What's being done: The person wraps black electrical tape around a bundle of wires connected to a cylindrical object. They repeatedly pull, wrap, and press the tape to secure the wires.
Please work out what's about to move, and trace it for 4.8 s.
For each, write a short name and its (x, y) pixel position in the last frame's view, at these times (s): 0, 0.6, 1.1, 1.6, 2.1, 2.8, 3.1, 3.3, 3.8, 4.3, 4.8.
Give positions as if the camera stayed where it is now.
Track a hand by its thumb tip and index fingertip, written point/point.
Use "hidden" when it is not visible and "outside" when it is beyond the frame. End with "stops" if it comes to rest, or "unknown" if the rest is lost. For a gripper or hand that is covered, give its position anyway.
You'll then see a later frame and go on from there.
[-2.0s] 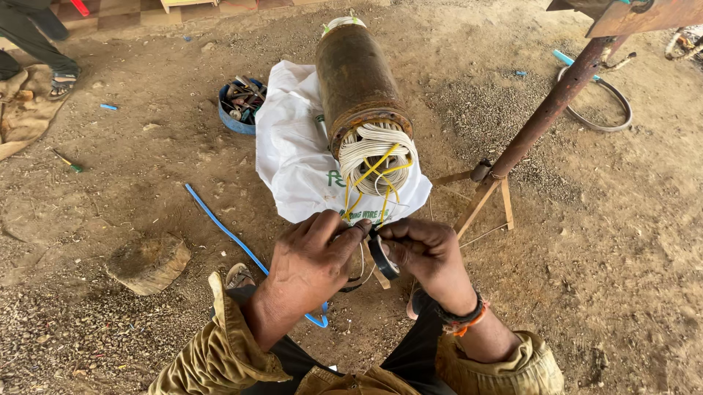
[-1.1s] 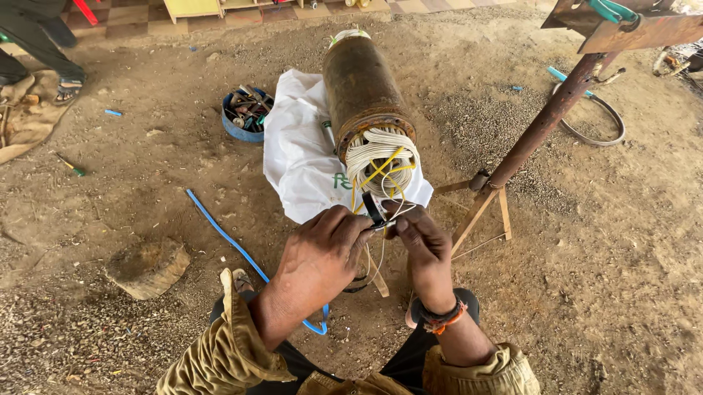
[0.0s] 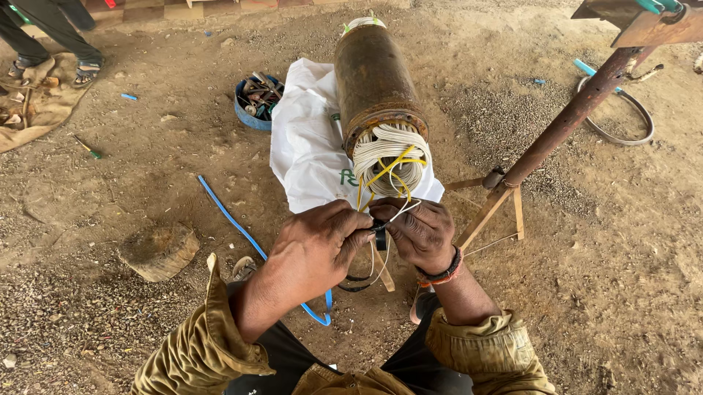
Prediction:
black electrical tape roll: (380, 236) (394, 254) (387, 214) (385, 239) (394, 251) (376, 209) (377, 220) (392, 240) (393, 248) (398, 228) (379, 215)
left hand: (368, 235)/(364, 223) (360, 245)/(374, 228) (372, 247)/(372, 237) (352, 246)/(374, 222) (357, 245)/(375, 225) (359, 259)/(366, 241) (359, 256)/(387, 224) (349, 251)/(379, 214) (348, 254)/(374, 221) (354, 241)/(363, 212) (356, 250)/(379, 215)
right hand: (385, 220)/(380, 208) (398, 246)/(391, 237) (401, 230)/(395, 232) (399, 225)/(382, 206) (397, 241)/(384, 230) (394, 217)/(380, 201) (399, 210)/(403, 176) (420, 220)/(397, 212) (392, 238)/(382, 229) (409, 216)/(385, 231) (408, 222)/(396, 212)

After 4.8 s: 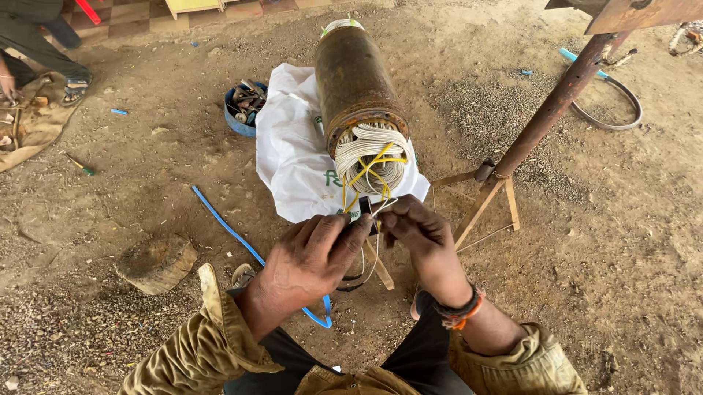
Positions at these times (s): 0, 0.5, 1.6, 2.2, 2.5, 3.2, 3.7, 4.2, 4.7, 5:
black electrical tape roll: (367, 213) (368, 236) (362, 206) (368, 241) (388, 235) (371, 214) (372, 231) (365, 184) (371, 223) (365, 181)
bundle of lead wires: (373, 217) (362, 222) (372, 218) (356, 220) (368, 226) (369, 209) (365, 202) (360, 212) (370, 202) (359, 212)
left hand: (345, 248)/(364, 213) (332, 245)/(352, 214) (344, 248)/(360, 217) (329, 241)/(343, 218) (355, 250)/(353, 235) (343, 247)/(364, 206) (341, 237)/(356, 212) (356, 228)/(353, 214) (348, 220)/(359, 200) (353, 218)/(358, 207)
right hand: (395, 218)/(383, 209) (371, 231)/(363, 213) (391, 214)/(383, 220) (372, 231)/(364, 221) (386, 233)/(374, 230) (387, 217)/(376, 204) (396, 212)/(381, 205) (365, 213)/(369, 195) (389, 202)/(383, 192) (360, 209)/(359, 193)

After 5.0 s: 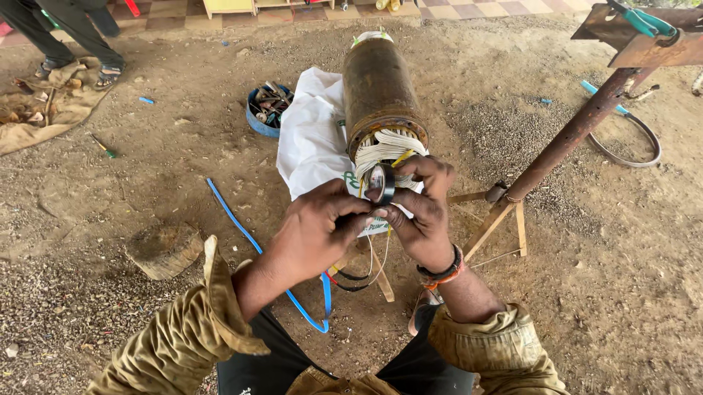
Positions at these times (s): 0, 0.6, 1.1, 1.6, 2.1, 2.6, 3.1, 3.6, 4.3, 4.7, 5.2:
black electrical tape roll: (380, 184) (381, 224) (380, 210) (379, 194) (355, 174) (372, 182) (387, 189) stops
bundle of lead wires: (371, 214) (379, 201) (374, 199) (376, 205) (367, 196) (352, 207) (380, 193) stops
left hand: (365, 220)/(370, 209) (363, 212)/(371, 198) (358, 207)/(361, 192) (369, 211)/(368, 199) (363, 194)/(349, 189) (377, 364)/(385, 323) outside outside/(429, 390) outside/(425, 393) outside/(422, 390) (396, 393)/(423, 383)
right hand: (372, 211)/(373, 196) (380, 253)/(383, 226) (389, 199)/(384, 189) (384, 202)/(383, 193) (373, 208)/(374, 195) (383, 204)/(377, 196) (403, 191)/(407, 186) (406, 192)/(408, 184) (401, 194)/(402, 191) (407, 190)/(404, 186) (402, 190)/(406, 186)

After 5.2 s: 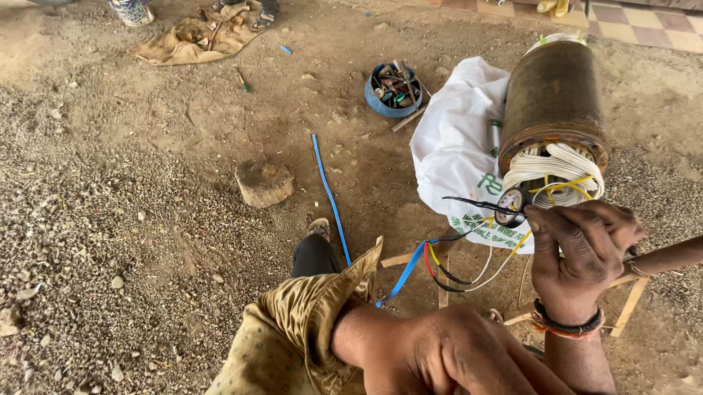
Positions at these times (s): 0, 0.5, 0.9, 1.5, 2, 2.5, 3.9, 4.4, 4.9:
black electrical tape roll: (512, 207) (510, 206) (509, 214) (540, 220) (521, 211) (499, 201) (496, 178) (492, 204) (517, 190)
bundle of lead wires: (499, 208) (497, 207) (499, 218) (532, 224) (516, 224) (496, 224) (502, 206) (497, 211) (513, 211)
left hand: outside outside (373, 241)/(368, 208) (301, 233)/(299, 238) (511, 276)/(539, 192) (483, 225)/(487, 203) (500, 205)/(492, 195) (510, 228)/(496, 179) (511, 217)/(505, 203)
right hand: (528, 215)/(535, 213) (525, 219)/(532, 214) (529, 222)/(534, 219) (558, 238)/(561, 230) (520, 225)/(530, 213) (500, 223)/(507, 212) (502, 216)/(510, 210) (510, 216)/(510, 208) (511, 216)/(522, 208)

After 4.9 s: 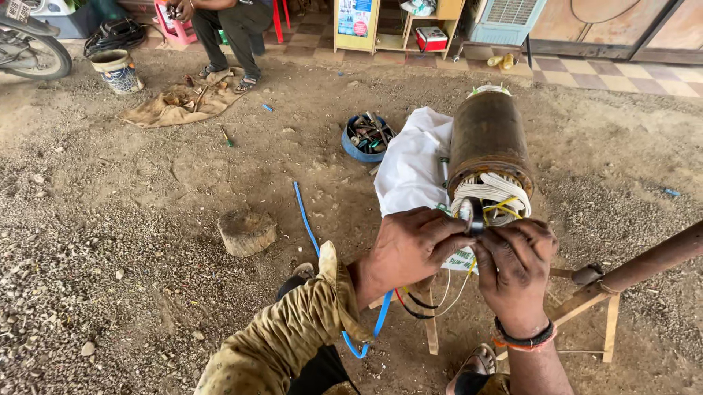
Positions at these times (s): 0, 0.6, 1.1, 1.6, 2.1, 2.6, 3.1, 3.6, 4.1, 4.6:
black electrical tape roll: (471, 216) (454, 218) (469, 246) (451, 213) (457, 229) (467, 227) (439, 215) (447, 251) (464, 263) (475, 218)
bundle of lead wires: (472, 236) (463, 229) (466, 247) (463, 234) (466, 234) (467, 249) (452, 234) (453, 242) (462, 241) (477, 239)
left hand: (470, 241)/(463, 228) (466, 232)/(455, 200) (452, 262)/(458, 237) (458, 234)/(449, 228) (470, 261)/(460, 211) (461, 251)/(455, 239) (451, 225)/(437, 222) (445, 279)/(453, 223) (449, 269)/(457, 231) (470, 245)/(467, 231)
right hand: (473, 241)/(480, 233) (469, 243)/(468, 230) (475, 251)/(475, 238) (467, 242)/(471, 234) (481, 243)/(480, 230) (468, 250)/(472, 244) (456, 245)/(459, 234) (467, 248)/(467, 236) (476, 243)/(477, 237) (481, 243)/(486, 236)

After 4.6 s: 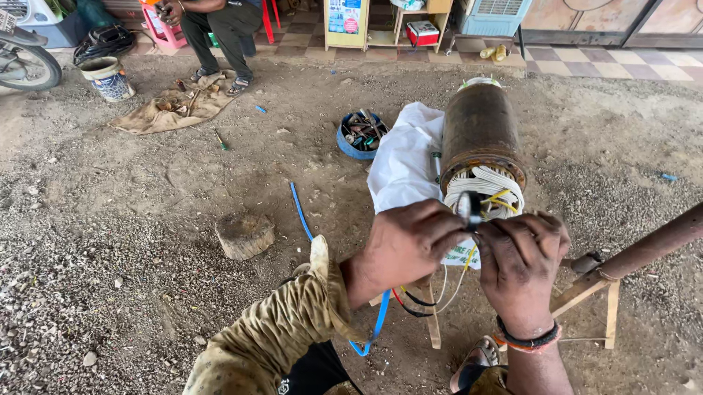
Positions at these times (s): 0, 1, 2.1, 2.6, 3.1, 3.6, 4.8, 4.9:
black electrical tape roll: (469, 211) (459, 259) (429, 234) (462, 245) (432, 203) (430, 244) (437, 211) (432, 208)
bundle of lead wires: (472, 232) (451, 234) (438, 222) (456, 222) (442, 227) stops
left hand: (466, 238)/(462, 223) (440, 274)/(437, 236) (439, 222)/(419, 212) (449, 250)/(446, 217) (445, 221)/(430, 215) (440, 228)/(425, 212) (441, 231)/(432, 223) (434, 226)/(424, 221)
right hand: (477, 235)/(482, 227) (464, 242)/(462, 227) (452, 246)/(445, 231) (467, 241)/(464, 224) (443, 238)/(451, 230) (449, 248)/(446, 233) (448, 244)/(452, 232) (445, 243)/(449, 231)

